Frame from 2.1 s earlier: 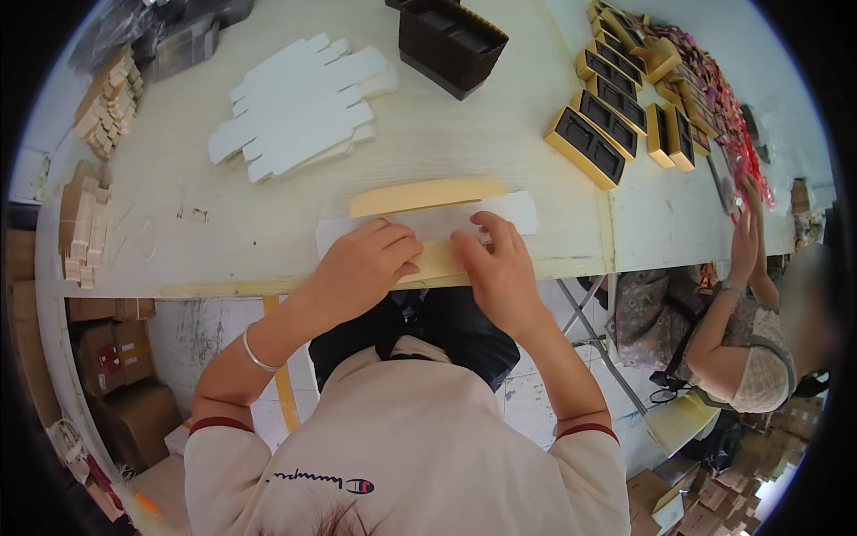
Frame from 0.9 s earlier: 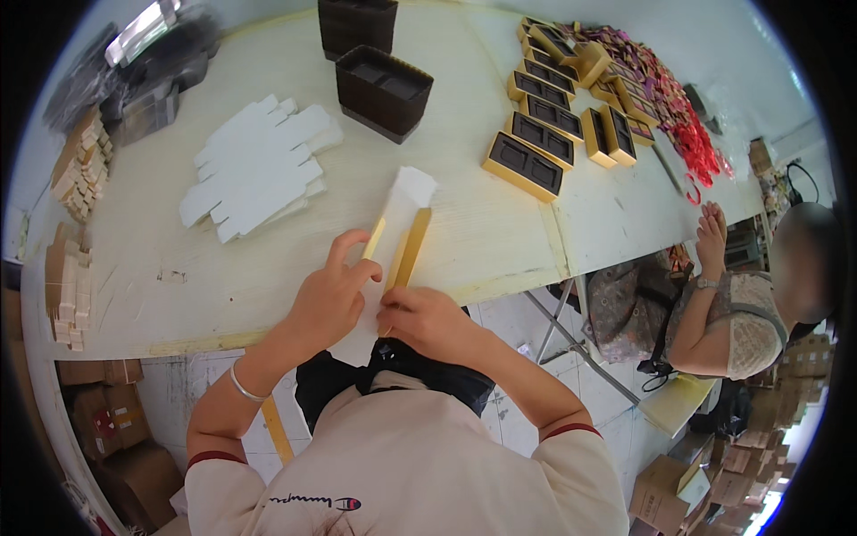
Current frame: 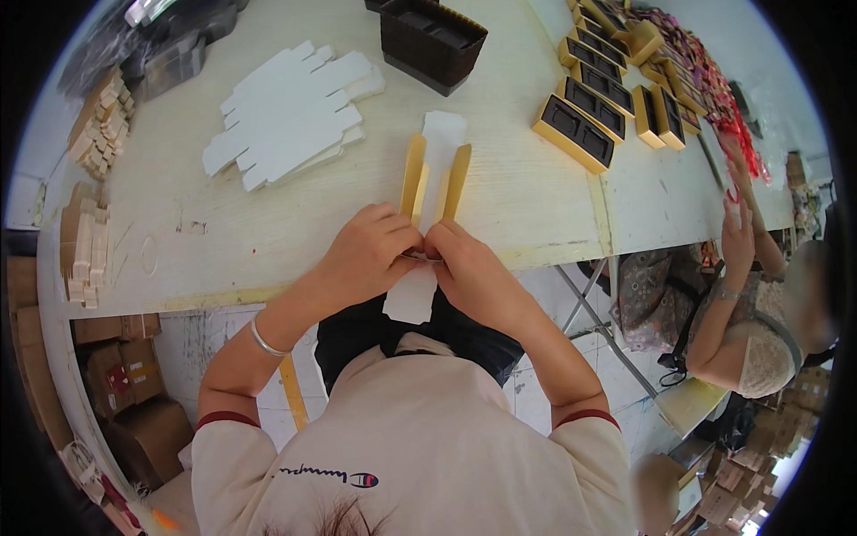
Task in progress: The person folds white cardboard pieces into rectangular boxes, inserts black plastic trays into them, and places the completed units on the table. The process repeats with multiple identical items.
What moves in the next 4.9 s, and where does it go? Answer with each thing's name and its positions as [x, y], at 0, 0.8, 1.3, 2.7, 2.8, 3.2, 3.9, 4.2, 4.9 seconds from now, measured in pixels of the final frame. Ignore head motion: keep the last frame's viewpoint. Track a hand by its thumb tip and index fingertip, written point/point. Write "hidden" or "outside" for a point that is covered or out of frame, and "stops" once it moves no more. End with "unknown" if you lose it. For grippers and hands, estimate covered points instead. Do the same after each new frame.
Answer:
left hand: [415, 265]/[415, 249] [417, 271]/[419, 243] [418, 261]/[415, 239] [404, 273]/[409, 251] [401, 288]/[404, 261] [400, 288]/[396, 261] [425, 269]/[420, 266] [427, 269]/[420, 259] [423, 262]/[420, 250]
right hand: [437, 264]/[432, 251] [437, 268]/[441, 249] [440, 269]/[433, 245] [429, 298]/[428, 279] [475, 276]/[453, 245] [458, 280]/[453, 258] [466, 286]/[440, 256] [448, 282]/[444, 265] [439, 273]/[438, 255]

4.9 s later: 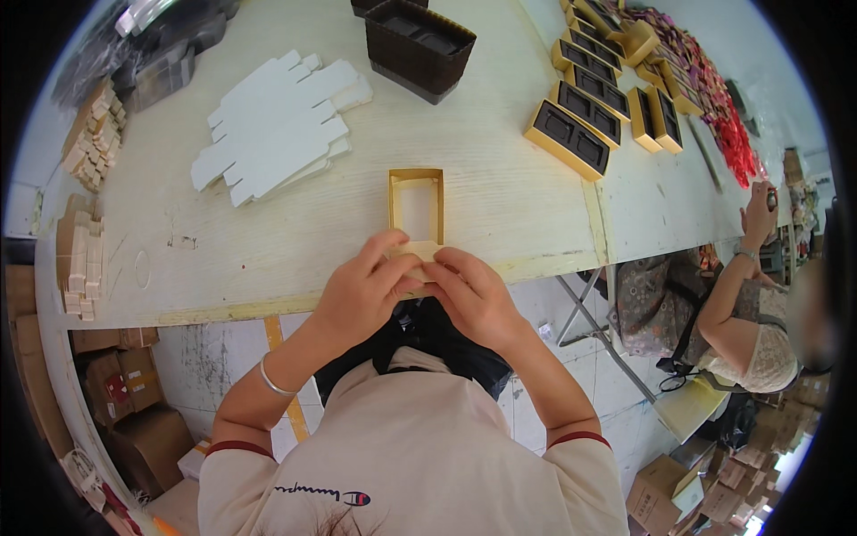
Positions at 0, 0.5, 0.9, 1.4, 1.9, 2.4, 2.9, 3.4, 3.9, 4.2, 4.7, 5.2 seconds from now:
gold and white cardboard box: [416, 225] [417, 223] [415, 224] [407, 226] [394, 224] [407, 222] [418, 243] [419, 237] [407, 242] [391, 257] [389, 238] [382, 236]
black plastic tray: [420, 27] [420, 27] [420, 27] [420, 27] [420, 27] [417, 0] [432, 232] [416, 230] [405, 233] [387, 252] [386, 234] [377, 229]
left hand: [413, 277]/[410, 264] [395, 282]/[403, 276] [402, 264]/[401, 244] [375, 175]/[380, 177] [361, 255]/[360, 166] [386, 262]/[368, 186] [391, 271]/[381, 193] [393, 271]/[385, 196] [379, 274]/[381, 196] [359, 274]/[383, 205] [403, 290]/[414, 218] [394, 274]/[404, 219]
right hand: [430, 287]/[428, 269] [448, 287]/[438, 280] [448, 285]/[434, 276] [446, 280]/[432, 273] [482, 188]/[446, 172] [440, 41]/[457, 37] [447, 182]/[459, 209] [457, 228]/[447, 165] [455, 262]/[437, 198] [448, 288]/[425, 235] [438, 274]/[411, 246] [420, 303]/[409, 250]

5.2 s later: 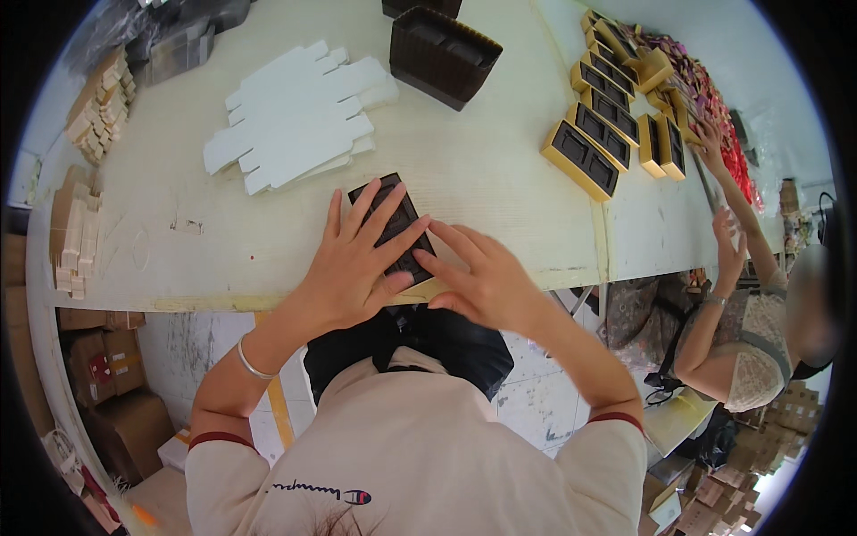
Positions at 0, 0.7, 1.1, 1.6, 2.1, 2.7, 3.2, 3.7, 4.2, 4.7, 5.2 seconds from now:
gold and white cardboard box: [396, 237] [563, 191] [564, 189] [564, 189] [565, 188] [564, 177] stops
black plastic tray: [394, 230] [571, 185] [567, 183] [567, 183] [568, 184] [569, 171] stops
white cardboard box blank with gold flaps: hidden [250, 112] [269, 115] [552, 188] [453, 225] [493, 218] [468, 264] [477, 270] [426, 260] [390, 245] [417, 251]
left hand: [407, 276]/[420, 222] outside unknown
right hand: [430, 306]/[424, 253] [529, 201]/[543, 157] [324, 175]/[324, 148] [401, 242]/[398, 228] [507, 207]/[527, 172] [425, 312]/[423, 276] [418, 321]/[413, 295] [401, 288]/[403, 283] [426, 303]/[423, 272] [443, 307]/[442, 274] [405, 351]/[409, 299]

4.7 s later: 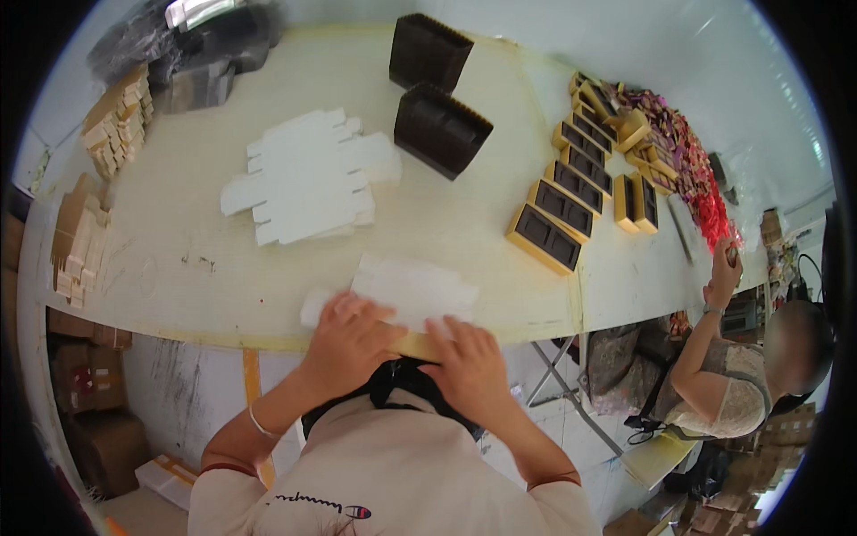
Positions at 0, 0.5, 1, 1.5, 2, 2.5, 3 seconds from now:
white cardboard box blank with gold flaps: [399, 306] [418, 311] [409, 317] [392, 312] [381, 315] [379, 324] [394, 313]
left hand: [391, 349]/[400, 328] [390, 341]/[394, 297] [410, 287]/[416, 279] [396, 336]/[393, 317] [389, 335]/[378, 319] [365, 302]/[389, 279] [371, 347]/[383, 331]
right hand: [431, 358]/[432, 329] [396, 396]/[402, 350] [436, 344]/[435, 337] [420, 345]/[420, 321] [425, 333]/[430, 332] [443, 324]/[441, 314] [411, 336]/[413, 327]

